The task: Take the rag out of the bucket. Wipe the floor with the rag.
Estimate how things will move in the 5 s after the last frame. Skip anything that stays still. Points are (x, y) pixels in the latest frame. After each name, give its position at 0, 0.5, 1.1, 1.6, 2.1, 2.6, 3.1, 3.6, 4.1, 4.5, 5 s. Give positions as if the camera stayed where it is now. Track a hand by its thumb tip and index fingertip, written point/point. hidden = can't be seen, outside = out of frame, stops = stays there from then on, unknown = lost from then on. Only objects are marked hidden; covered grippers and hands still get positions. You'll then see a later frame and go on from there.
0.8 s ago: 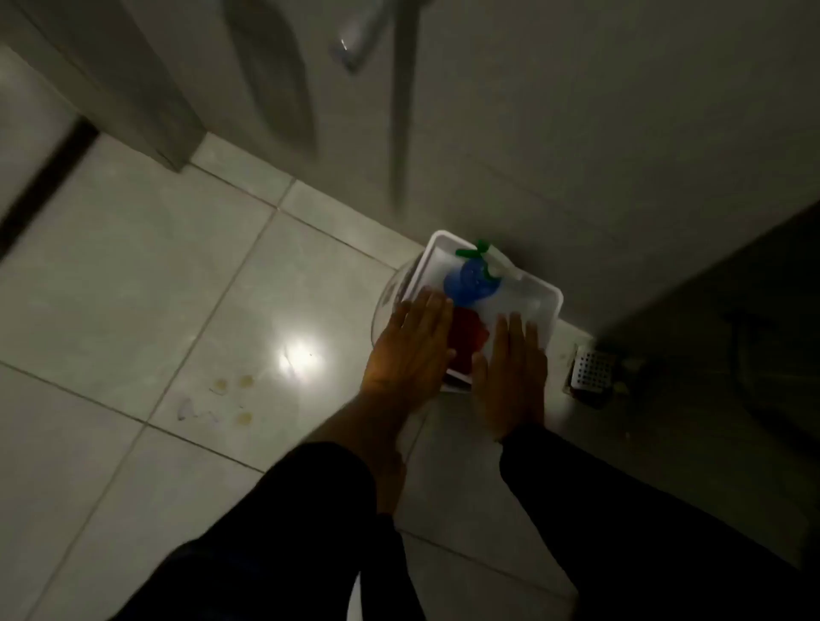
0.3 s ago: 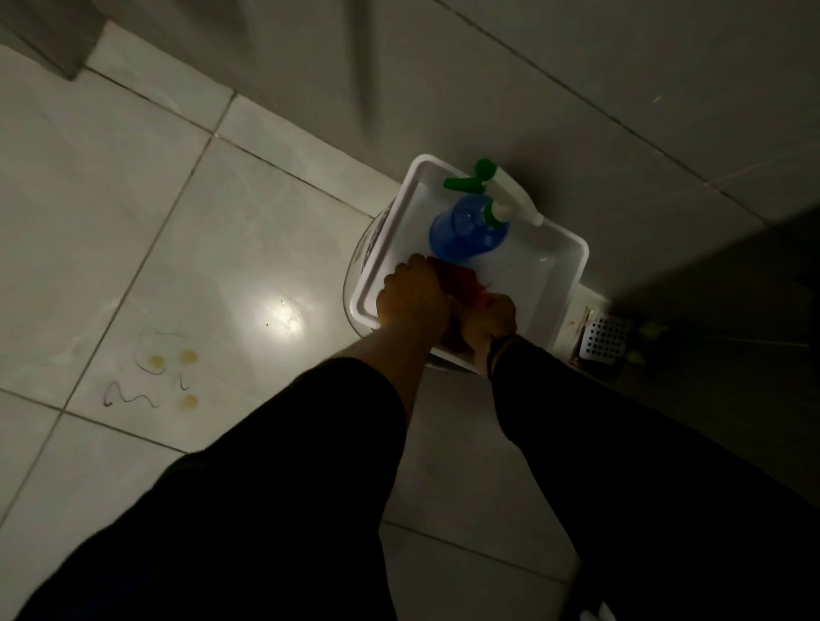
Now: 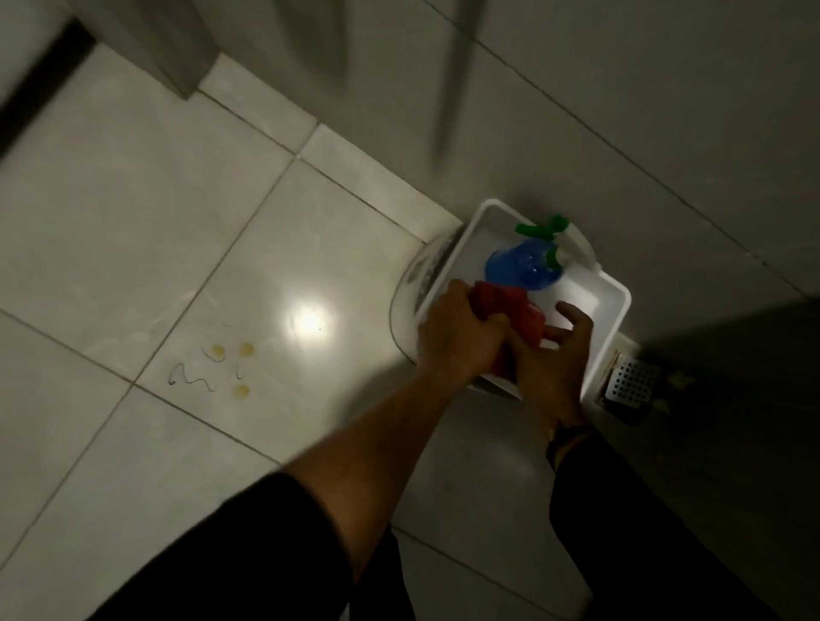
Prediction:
red rag: (509, 320) (225, 399) (185, 344) (186, 369) (234, 345) (219, 304) (168, 405) (161, 343) (232, 341) (247, 442) (260, 405)
left hand: (503, 314)/(478, 295) (195, 372)/(215, 384) (170, 425)/(135, 414) (165, 428)/(131, 416) stops
right hand: (504, 320)/(555, 301) (218, 420)/(229, 359) (190, 354)/(171, 319) (196, 378)/(178, 345) (237, 355)/(226, 322) (219, 313)/(221, 276) (169, 405)/(147, 386) (172, 353)/(149, 322) (226, 350)/(222, 316) (256, 444)/(240, 421) (274, 418)/(249, 395)

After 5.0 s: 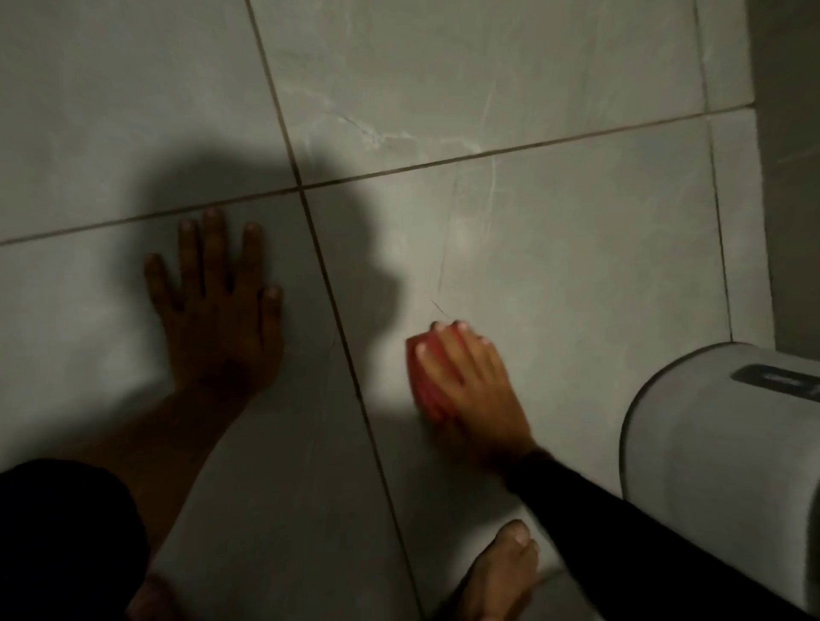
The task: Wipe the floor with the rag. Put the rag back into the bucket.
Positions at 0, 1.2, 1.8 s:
red rag: (438, 371) outside outside
left hand: (266, 290)/(241, 226) outside outside
right hand: (422, 398)/(420, 339) outside outside

